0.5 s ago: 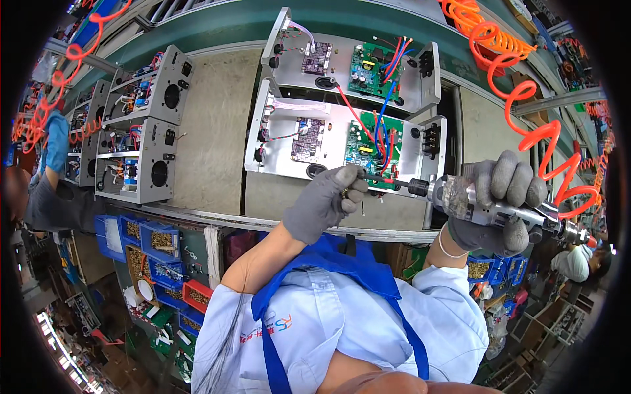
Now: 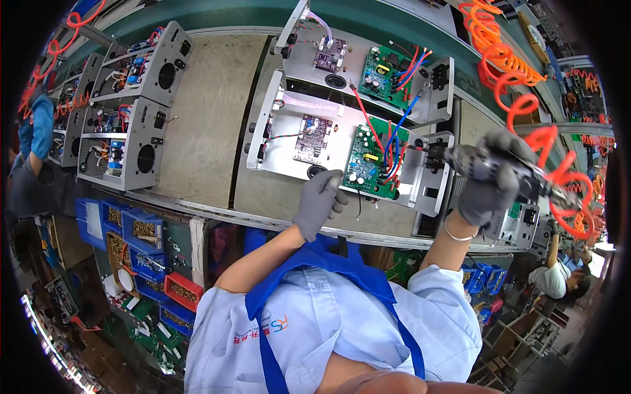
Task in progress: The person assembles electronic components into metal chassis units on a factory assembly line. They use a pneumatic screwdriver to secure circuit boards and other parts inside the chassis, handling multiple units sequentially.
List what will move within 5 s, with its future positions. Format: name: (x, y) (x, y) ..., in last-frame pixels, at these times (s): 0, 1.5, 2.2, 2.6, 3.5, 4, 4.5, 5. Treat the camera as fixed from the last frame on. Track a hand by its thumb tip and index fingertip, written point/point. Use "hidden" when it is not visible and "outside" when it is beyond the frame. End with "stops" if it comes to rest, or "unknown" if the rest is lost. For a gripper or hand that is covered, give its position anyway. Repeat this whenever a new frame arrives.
silver pneumatic screwdriver: (498, 171) (495, 257) (504, 266) (493, 175) (467, 128) (507, 246) (502, 205) (483, 161)
handful of small brass screws: hidden hidden (361, 204) hidden hidden (365, 194) (379, 210) (359, 217)
left hand: (340, 179)/(343, 177) (365, 194)/(375, 192) (374, 176)/(377, 189) (354, 198)/(362, 194) (356, 189)/(362, 184) (370, 169)/(379, 176) (387, 190)/(395, 200) (368, 200)/(376, 201)
right hand: (507, 176)/(518, 139) (495, 270)/(523, 235) (502, 270)/(529, 238) (481, 156)/(495, 138) (439, 118)/(446, 100) (514, 254)/(538, 215) (496, 192)/(512, 174) (468, 145)/(479, 128)

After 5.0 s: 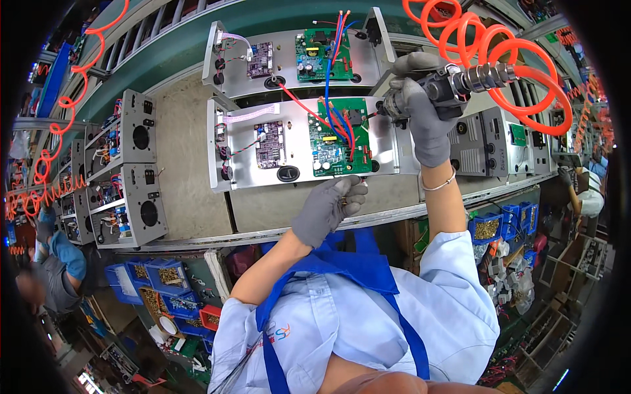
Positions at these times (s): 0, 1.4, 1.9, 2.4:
silver pneumatic screwdriver: (434, 93) (388, 99) (446, 126) (417, 172)
handful of small brass screws: (343, 201) hidden hidden (323, 208)
left hand: (345, 181)/(357, 179) (330, 186)/(342, 184) (326, 191)/(338, 187) (321, 187)/(332, 190)
right hand: (408, 83)/(410, 60) (357, 100)/(353, 79) (416, 126)/(414, 90) (389, 173)/(393, 143)

